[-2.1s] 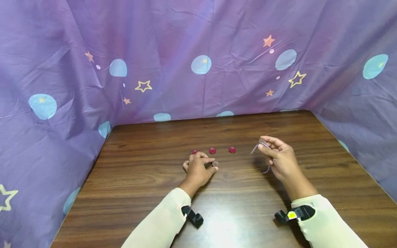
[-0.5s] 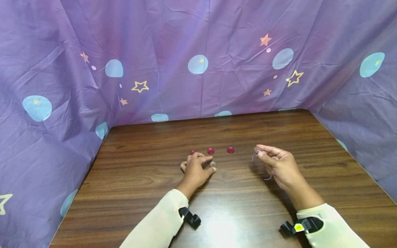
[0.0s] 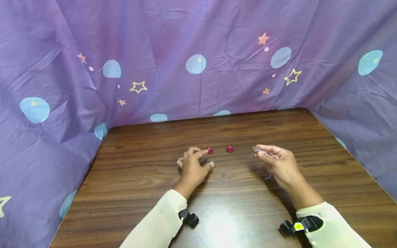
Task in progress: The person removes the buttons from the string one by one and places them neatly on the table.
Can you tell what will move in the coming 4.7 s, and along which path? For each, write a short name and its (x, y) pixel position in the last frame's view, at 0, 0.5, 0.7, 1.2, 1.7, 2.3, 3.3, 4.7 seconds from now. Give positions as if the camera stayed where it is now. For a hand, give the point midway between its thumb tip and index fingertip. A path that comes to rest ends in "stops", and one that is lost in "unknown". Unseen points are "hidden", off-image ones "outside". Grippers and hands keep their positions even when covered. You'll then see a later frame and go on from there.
grey-brown button: (256, 149) (255, 149) (255, 149) (254, 150) (253, 151) (251, 152) (248, 153) (244, 153)
left hand: (217, 156) (226, 155) (227, 154) (237, 153) (245, 154) (256, 151) (255, 153) (251, 153)
right hand: (260, 149) (260, 149) (259, 149) (259, 149) (259, 150) (257, 152) (258, 152) (268, 146)

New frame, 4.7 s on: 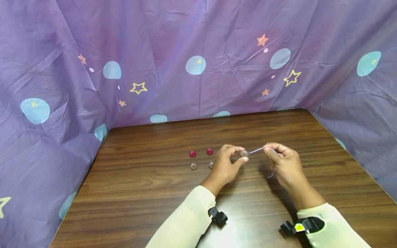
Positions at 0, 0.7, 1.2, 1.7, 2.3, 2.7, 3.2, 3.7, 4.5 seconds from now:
thin lilac string: (268, 148) (268, 149) (268, 149) (267, 150) (267, 150) (263, 147) (264, 153) (267, 157) (264, 157)
grey-brown button: (244, 154) (238, 155) (233, 155) (232, 157) (233, 159) stops
left hand: (250, 153) (244, 154) (239, 153) (238, 154) (239, 156) stops

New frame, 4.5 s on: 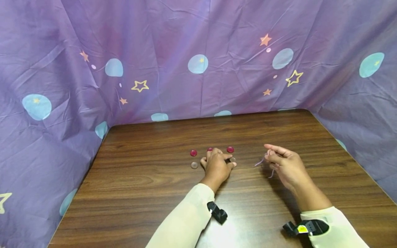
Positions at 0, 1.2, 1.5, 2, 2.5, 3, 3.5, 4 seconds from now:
light pink button: hidden hidden (267, 150) (266, 150) (261, 152) (260, 152) (256, 154) (252, 155)
left hand: (239, 158) (240, 157) (240, 158) (240, 158) (240, 158) (239, 158) (240, 159) (232, 163)
right hand: (268, 149) (270, 145) (267, 148) (268, 149) (265, 152) (263, 152) (260, 154) (256, 155)

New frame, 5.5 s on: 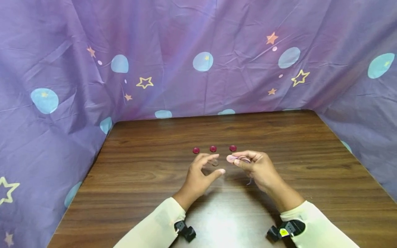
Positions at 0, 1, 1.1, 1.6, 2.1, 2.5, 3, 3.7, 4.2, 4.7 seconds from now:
thin lilac string: (239, 158) (233, 159) stops
light pink button: (231, 158) (223, 159) (223, 160) (221, 161) (220, 162) (219, 162) (217, 162) (213, 163) (209, 164) (200, 166)
light pink button: (244, 161) (238, 162) (238, 162) (236, 164) (238, 163) (241, 164) hidden hidden hidden hidden
left hand: (228, 162) (227, 160) (227, 160) (227, 161) (227, 162) (226, 162) (224, 162) (220, 163) (215, 164) (206, 165)
right hand: (237, 157) (231, 159) (231, 159) (230, 160) (230, 161) (229, 161) (230, 161) (233, 161) stops

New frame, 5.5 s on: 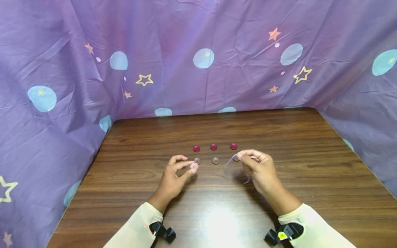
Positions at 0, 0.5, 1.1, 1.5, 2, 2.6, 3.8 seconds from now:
light pink button: (194, 167) (195, 170) (197, 171) (197, 172) stops
left hand: (201, 166) (202, 169) (203, 170) (203, 170) (203, 171) stops

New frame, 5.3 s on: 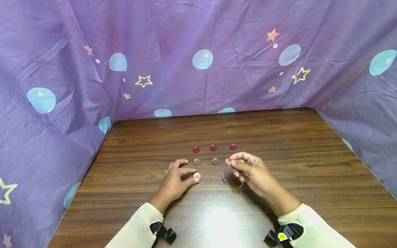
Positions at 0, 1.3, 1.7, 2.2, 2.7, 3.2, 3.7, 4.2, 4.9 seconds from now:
left hand: (203, 173) (203, 168) (207, 167) (214, 161) (222, 159) (230, 161) stops

